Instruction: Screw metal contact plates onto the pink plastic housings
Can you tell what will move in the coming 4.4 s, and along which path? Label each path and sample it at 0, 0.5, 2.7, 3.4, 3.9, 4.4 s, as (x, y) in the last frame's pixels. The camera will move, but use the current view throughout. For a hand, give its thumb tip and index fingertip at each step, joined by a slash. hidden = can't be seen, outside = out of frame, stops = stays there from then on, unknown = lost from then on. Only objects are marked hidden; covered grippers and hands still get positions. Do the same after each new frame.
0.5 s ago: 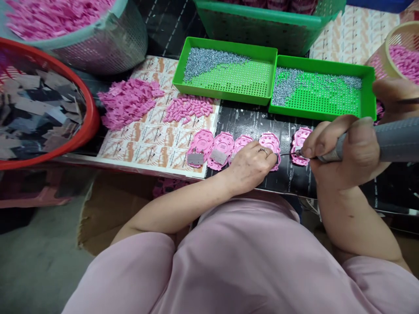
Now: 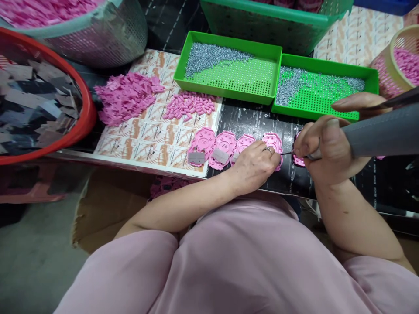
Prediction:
gray electric screwdriver: (360, 140) (380, 182) outside outside (418, 78) hidden
pink housing with dark plate: (272, 151) (272, 153) (282, 150) stops
left hand: (274, 160)/(271, 163) (283, 169)/(272, 162) (284, 170)/(286, 151) (274, 121)/(274, 118) (282, 138)/(276, 139) (283, 150)/(274, 149)

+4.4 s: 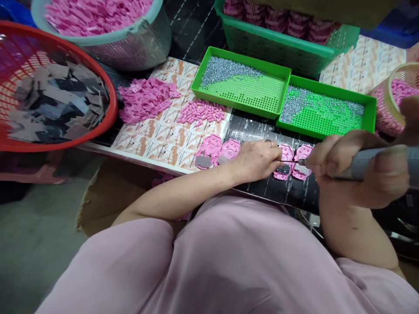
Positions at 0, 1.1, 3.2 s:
gray electric screwdriver: hidden (358, 170) (415, 165)
left hand: (283, 163)/(274, 161) (281, 174)/(278, 171) (287, 170)/(293, 160)

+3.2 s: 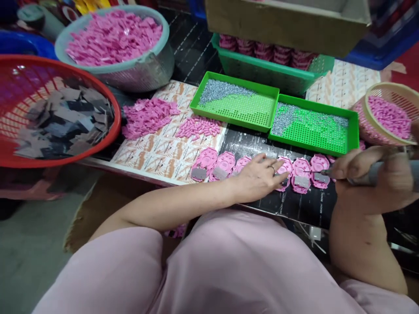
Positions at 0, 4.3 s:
pink housing with gray plate: (243, 168) (263, 152)
left hand: (281, 180)/(286, 170) (268, 157)/(268, 152)

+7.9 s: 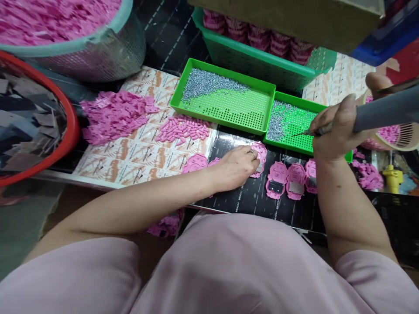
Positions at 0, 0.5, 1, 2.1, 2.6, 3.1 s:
gray electric screwdriver: (370, 115) (362, 129) (351, 148) hidden (307, 172) (308, 167)
left hand: (253, 167)/(252, 166) (253, 168)/(253, 165) (263, 163)/(267, 151) (257, 170)/(250, 168) (253, 173)/(249, 165) (255, 171)/(254, 168)

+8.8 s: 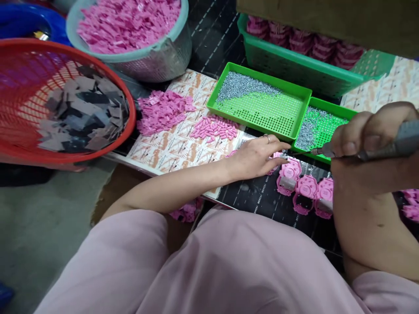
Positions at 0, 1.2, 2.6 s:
gray electric screwdriver: (386, 146) (367, 179) (366, 169)
left hand: (286, 160)/(289, 147) (274, 170)/(266, 166) (273, 165)/(269, 162)

